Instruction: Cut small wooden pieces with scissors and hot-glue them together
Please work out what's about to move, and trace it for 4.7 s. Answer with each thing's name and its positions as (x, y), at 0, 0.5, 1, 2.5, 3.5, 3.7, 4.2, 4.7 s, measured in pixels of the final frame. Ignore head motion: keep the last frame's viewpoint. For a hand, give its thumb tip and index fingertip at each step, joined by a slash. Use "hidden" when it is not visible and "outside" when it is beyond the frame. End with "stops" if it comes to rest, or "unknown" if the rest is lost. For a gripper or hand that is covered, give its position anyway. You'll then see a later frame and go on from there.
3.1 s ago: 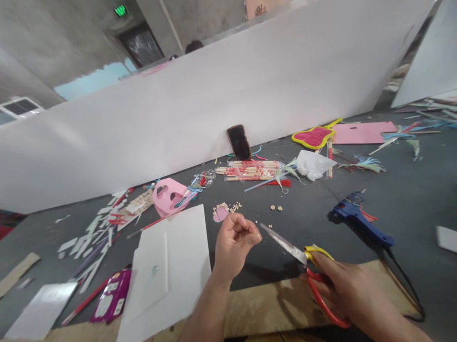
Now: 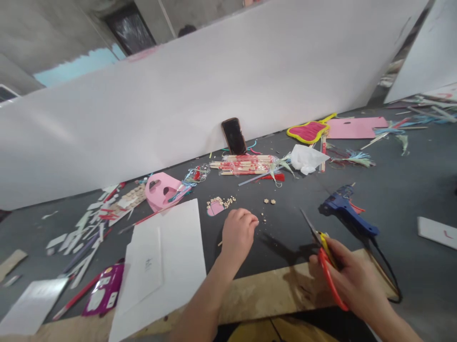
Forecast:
scissors with red and yellow handles: (322, 249) (327, 256) (329, 246) (327, 254) (322, 245) (331, 239) (337, 235) (299, 250)
thin wooden stick: (220, 244) (232, 233) (243, 223) hidden (242, 222) (243, 225) (225, 229) (224, 232)
left hand: (256, 220)/(258, 224) (248, 215)/(255, 214) (238, 224)/(240, 219) (263, 218)/(262, 212) (239, 227)/(239, 227) (234, 226)/(238, 229) (220, 232)/(226, 231) (220, 234)/(225, 238)
right hand: (311, 254)/(315, 250) (316, 261)/(316, 249) (317, 251)/(317, 242) (315, 262)/(315, 252) (323, 255)/(335, 248) (329, 247)/(340, 226) (332, 242)/(341, 222) (312, 259)/(299, 238)

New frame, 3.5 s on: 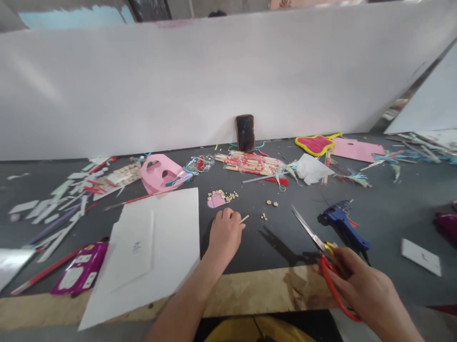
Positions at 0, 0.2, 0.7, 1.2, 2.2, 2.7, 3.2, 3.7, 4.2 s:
scissors with red and yellow handles: (325, 252) (335, 247) (340, 245) (302, 254) (282, 253) stops
thin wooden stick: (243, 219) (245, 223) (229, 222) (229, 225) (243, 215) (245, 215) (253, 213) (260, 222) (251, 213)
small glued cluster of wooden pieces: (276, 204) (276, 204) (276, 204) (276, 204) (276, 204) (271, 207) (265, 216) stops
left hand: (240, 224)/(240, 223) (237, 222)/(240, 226) (226, 225)/(230, 225) (226, 227)/(229, 232) (238, 220)/(242, 219) (254, 219)/(255, 214) (260, 216)/(263, 215) (260, 223)/(267, 220) (262, 218)/(262, 216)
right hand: (321, 261)/(331, 256) (328, 255)/(338, 237) (332, 250)/(339, 234) (309, 264)/(299, 243) (276, 205)/(273, 206) (272, 202)/(266, 209) (269, 211)/(265, 222) (268, 218)/(268, 226) (271, 218)/(265, 224)

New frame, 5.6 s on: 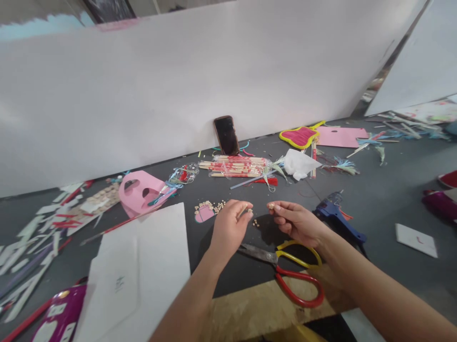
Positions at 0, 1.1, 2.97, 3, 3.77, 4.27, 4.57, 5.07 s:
thin wooden stick: (243, 213) (245, 225) (215, 259) (215, 260) (217, 251) (231, 249) (235, 253) (236, 255)
small glued cluster of wooden pieces: (271, 206) (265, 228) hidden hidden hidden hidden hidden hidden
small glued cluster of wooden pieces: (251, 210) (251, 210) (251, 210) (251, 210) (246, 212) (241, 238) (246, 244) (245, 247)
left hand: (248, 213)/(252, 208) (266, 226)/(264, 229) unknown
right hand: (273, 207)/(269, 208) (270, 227)/(268, 229) (385, 171)/(377, 171) (382, 173)/(374, 174) (253, 209)/(247, 208) (253, 235)/(243, 231) (256, 240)/(251, 240) (259, 242)/(252, 245)

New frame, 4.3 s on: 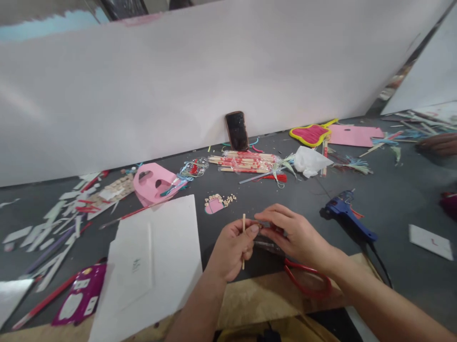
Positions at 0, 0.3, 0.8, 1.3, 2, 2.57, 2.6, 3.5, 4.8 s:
thin wooden stick: (243, 239) (248, 243) (249, 244) (247, 243) (251, 250) (241, 246) (241, 246) (227, 242) (233, 238)
small glued cluster of wooden pieces: (260, 226) (263, 231) (263, 233) (264, 232) (268, 237) (256, 233) (256, 233) (242, 232) (247, 238)
left hand: (260, 224)/(259, 227) (264, 229)/(262, 231) (265, 230)/(262, 232) (264, 230)/(260, 232) (267, 236)/(268, 237) (256, 233)/(255, 233) (256, 233)/(255, 233) (242, 232)/(240, 230) (250, 239)/(249, 235)
right hand: (265, 227)/(255, 223) (269, 232)/(264, 231) (271, 233)/(264, 236) (269, 236)/(264, 235) (274, 240)/(267, 239) (307, 237)/(302, 236) (307, 239)/(301, 238) unknown

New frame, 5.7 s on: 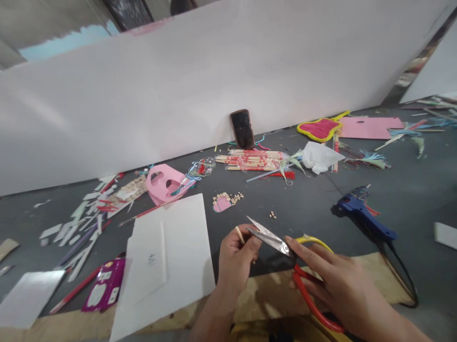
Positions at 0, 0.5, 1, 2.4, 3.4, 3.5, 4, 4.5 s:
scissors with red and yellow handles: (293, 256) (297, 257) (295, 257) (299, 261) (300, 259) (299, 258) (300, 259) (310, 248)
thin wooden stick: (241, 236) (245, 241) (244, 239) (246, 240) (251, 248) (253, 249) (254, 251) (246, 245)
right hand: (305, 268)/(286, 240) (295, 276)/(286, 238) (301, 271)/(287, 238) (298, 277)/(289, 240) (293, 279)/(290, 239) (292, 277)/(288, 238) (305, 265)/(290, 238) (304, 255)/(297, 229)

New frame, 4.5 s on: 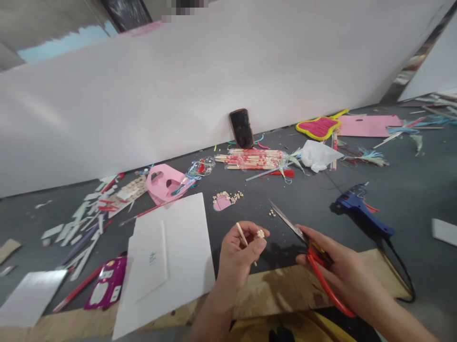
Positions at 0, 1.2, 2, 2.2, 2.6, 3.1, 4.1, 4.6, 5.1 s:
scissors with red and yellow handles: (308, 244) (328, 235) (330, 233) (333, 227) (313, 246) (306, 244) (288, 260) (290, 262) (294, 262)
thin wooden stick: (246, 242) hidden hidden (234, 218) (234, 235) (240, 234) (249, 241) (251, 240) (255, 240)
small glued cluster of wooden pieces: (261, 234) (267, 201) (266, 206) stops
left hand: (264, 238)/(258, 232) (267, 203)/(269, 207) (239, 210)/(243, 204) (233, 221)/(235, 222) (233, 236)/(237, 238) (240, 236)/(248, 237) (258, 240)/(262, 246) (261, 241)/(264, 249) (264, 241)/(266, 247)
right hand: (302, 251)/(296, 226) (326, 240)/(326, 224) (327, 237)/(327, 222) (328, 234)/(329, 219) (321, 252)/(309, 234) (303, 253)/(297, 233) (286, 286)/(278, 247) (286, 275)/(279, 248) (289, 273)/(282, 249)

